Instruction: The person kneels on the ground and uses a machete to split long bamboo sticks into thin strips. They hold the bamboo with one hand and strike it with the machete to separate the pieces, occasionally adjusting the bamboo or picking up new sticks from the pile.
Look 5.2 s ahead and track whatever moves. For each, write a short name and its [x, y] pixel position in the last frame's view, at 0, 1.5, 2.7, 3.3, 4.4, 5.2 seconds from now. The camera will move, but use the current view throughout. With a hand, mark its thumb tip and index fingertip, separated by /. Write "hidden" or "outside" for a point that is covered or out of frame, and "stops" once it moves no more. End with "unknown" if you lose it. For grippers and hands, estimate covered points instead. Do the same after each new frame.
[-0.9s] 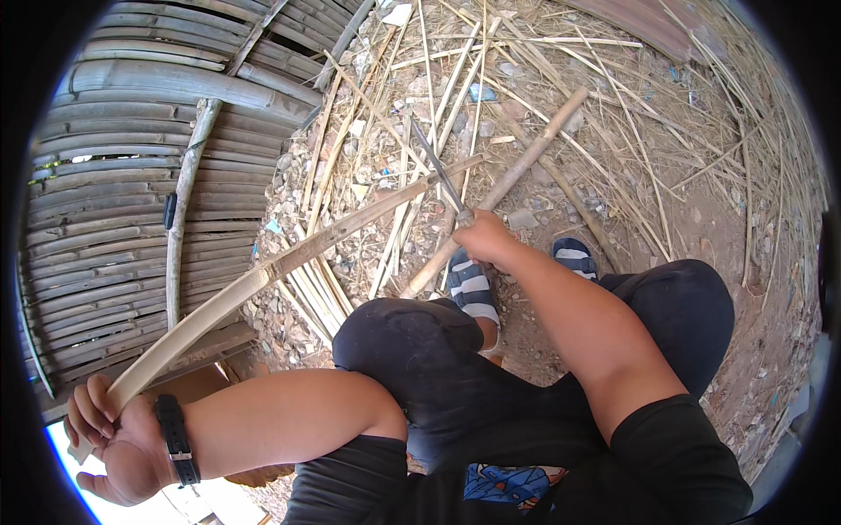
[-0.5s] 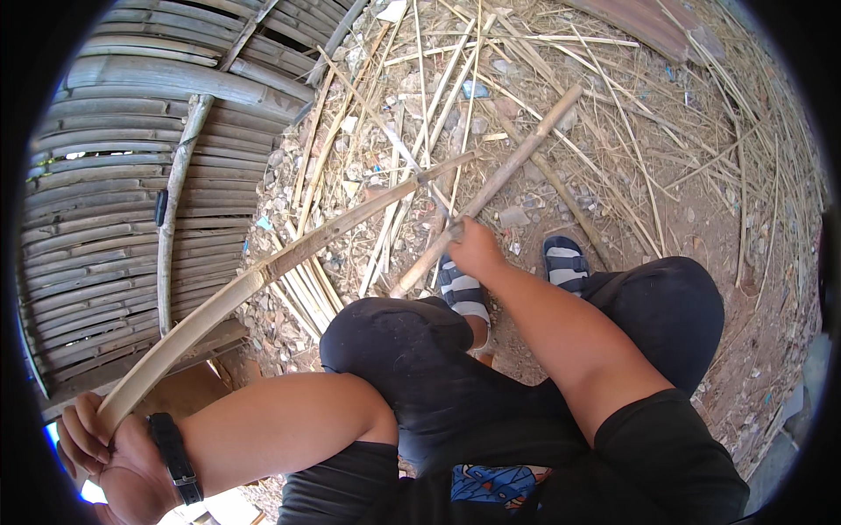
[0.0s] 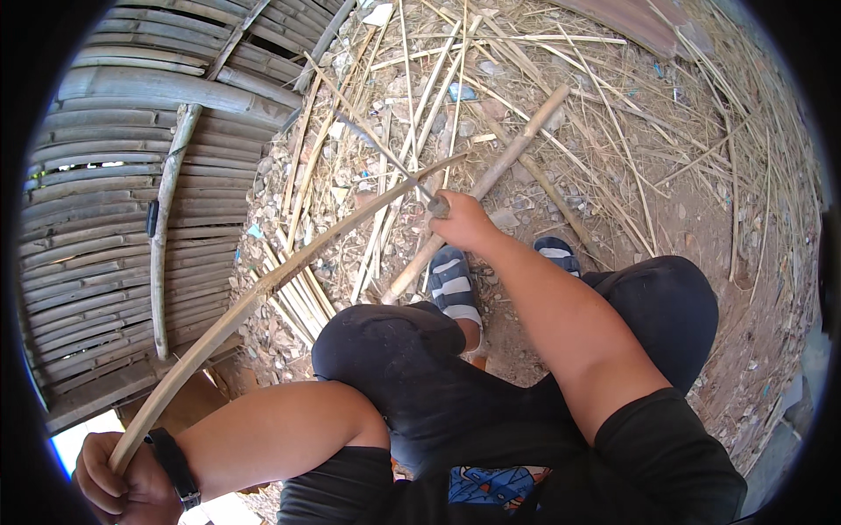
long split bamboo strip: hidden [255, 260] [194, 249] [222, 222] [243, 245] [241, 250]
steel machete: [398, 165] [429, 174] [270, 156] [257, 193] [377, 178] [351, 177]
right hand: [433, 223]/[439, 212] [423, 243]/[427, 226] [350, 267]/[345, 233] [339, 281]/[335, 237] [402, 242]/[406, 223] [398, 248]/[400, 228]

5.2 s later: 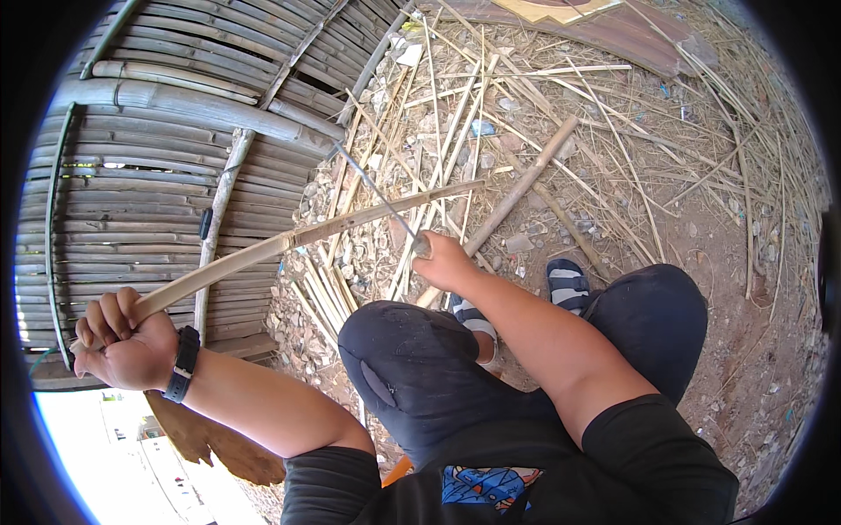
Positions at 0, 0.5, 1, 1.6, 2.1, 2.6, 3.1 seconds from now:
steel machete: [382, 198] [367, 205] [410, 208] [429, 201] [375, 205] [343, 198] [306, 220]
left hand: [69, 364]/[93, 340] [65, 329]/[89, 308] [81, 339]/[104, 315] [81, 352]/[102, 321] [86, 338]/[96, 325] [74, 355]/[92, 329] [73, 347]/[92, 316]
right hand: [419, 260]/[423, 243] [407, 270]/[409, 252] [436, 258]/[440, 249] [440, 260]/[446, 253] [412, 263]/[417, 247] [394, 264]/[394, 243] [375, 279]/[372, 259]

